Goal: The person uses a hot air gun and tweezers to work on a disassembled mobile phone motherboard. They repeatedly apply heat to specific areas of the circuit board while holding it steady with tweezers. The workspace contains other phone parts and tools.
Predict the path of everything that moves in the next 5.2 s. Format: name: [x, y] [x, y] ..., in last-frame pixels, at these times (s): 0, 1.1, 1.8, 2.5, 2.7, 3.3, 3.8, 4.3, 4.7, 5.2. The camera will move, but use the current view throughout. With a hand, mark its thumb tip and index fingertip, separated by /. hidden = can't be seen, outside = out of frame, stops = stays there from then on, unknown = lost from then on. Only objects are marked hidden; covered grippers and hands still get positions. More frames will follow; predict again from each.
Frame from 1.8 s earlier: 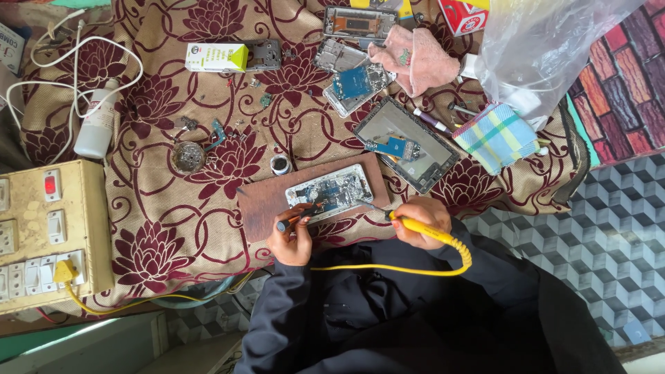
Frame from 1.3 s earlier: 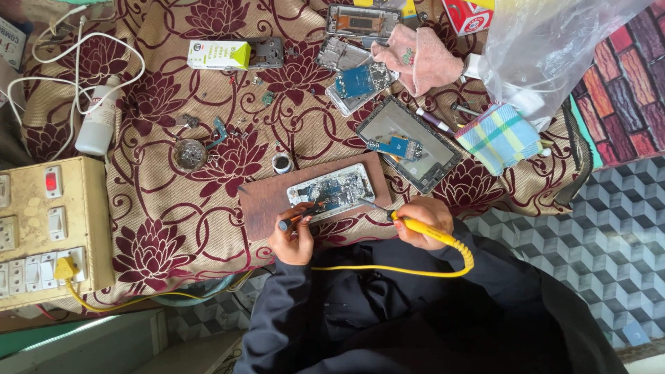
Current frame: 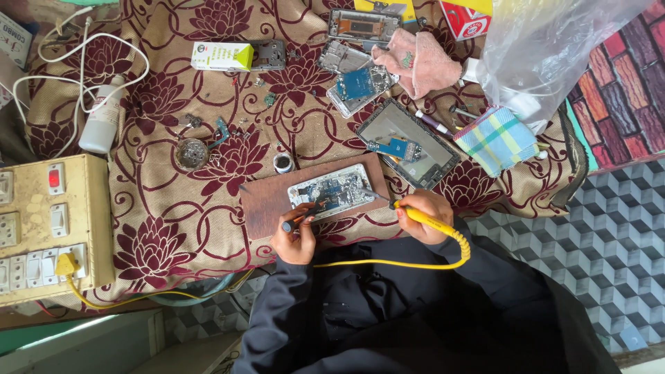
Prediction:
yellow soldering iron: [415, 214] [407, 209] [399, 200] [401, 199] [399, 196] [400, 199] [400, 200] [400, 196] stops
right hand: [395, 208]/[403, 200] [388, 206]/[395, 197] [377, 197]/[384, 189] [378, 196]/[386, 189] [379, 193]/[387, 186] [378, 195]/[387, 189] [378, 195]/[386, 188] [378, 193]/[385, 185] stops

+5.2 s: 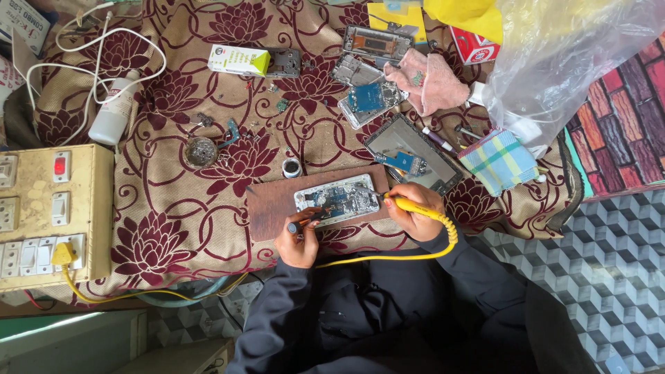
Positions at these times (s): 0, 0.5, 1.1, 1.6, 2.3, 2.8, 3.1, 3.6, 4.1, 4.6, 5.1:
yellow soldering iron: [406, 205] [406, 202] [419, 178] [427, 168] [415, 192] [413, 195] [410, 199] stops
right hand: [385, 199]/[393, 191] [386, 196]/[393, 189] [405, 172]/[407, 173] [410, 164]/[410, 165] [395, 189]/[400, 183] [393, 193]/[398, 186] [391, 195]/[397, 188] stops

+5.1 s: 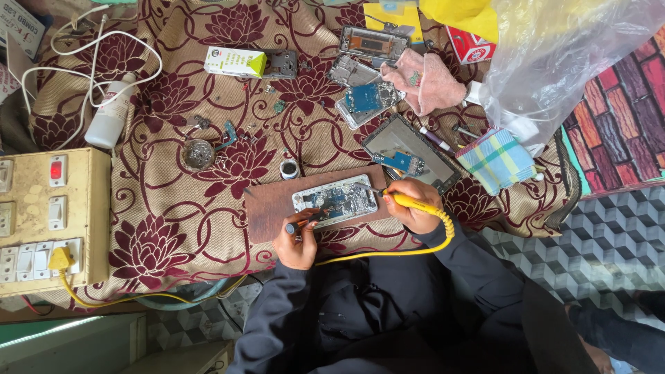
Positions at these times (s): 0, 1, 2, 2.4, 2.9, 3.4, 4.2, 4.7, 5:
yellow soldering iron: [403, 199] [399, 201] [398, 198] [401, 194] [419, 177] [417, 179] [393, 198] stops
right hand: [383, 197]/[391, 189] [380, 200]/[387, 189] [392, 199]/[388, 186] [398, 194]/[404, 183] [445, 173]/[426, 172] [434, 187]/[422, 171] [398, 203]/[399, 191] [397, 200]/[400, 188] [399, 199]/[398, 180]

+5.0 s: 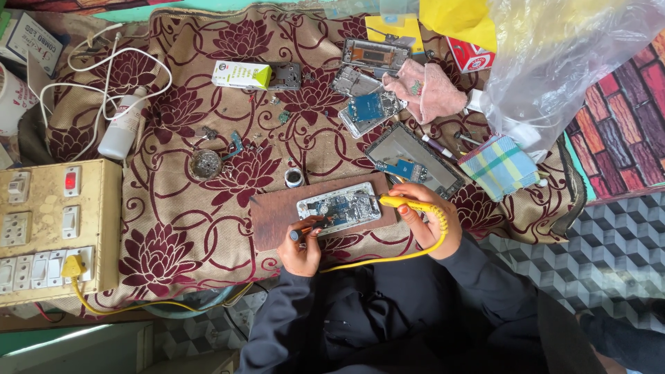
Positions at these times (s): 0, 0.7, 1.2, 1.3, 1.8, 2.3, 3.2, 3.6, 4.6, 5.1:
yellow soldering iron: [396, 202] [396, 207] [395, 207] [395, 207] [396, 206] [397, 206] [399, 211] stops
right hand: [400, 206]/[399, 187] [396, 213]/[398, 196] [398, 209]/[396, 200] [398, 207]/[398, 199] [399, 208]/[397, 201] [400, 208]/[399, 198] [396, 218]/[399, 202] [398, 216]/[401, 203] [399, 216]/[400, 203] [394, 224]/[397, 208]

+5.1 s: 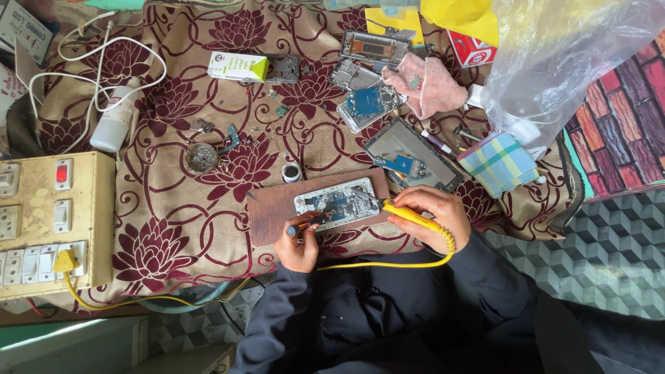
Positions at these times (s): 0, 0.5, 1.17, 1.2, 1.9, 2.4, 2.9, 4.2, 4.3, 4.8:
yellow soldering iron: [400, 212] [400, 209] [395, 207] [395, 207] [398, 204] [410, 188] [421, 169] [433, 160] stops
right hand: [394, 221]/[397, 205] [396, 216]/[394, 203] [397, 211]/[403, 200] [397, 212]/[403, 202] [401, 206]/[404, 197] [417, 185]/[421, 180] [435, 161]/[434, 157] [444, 143]/[433, 159] [445, 143]/[431, 159] [450, 142]/[433, 162]

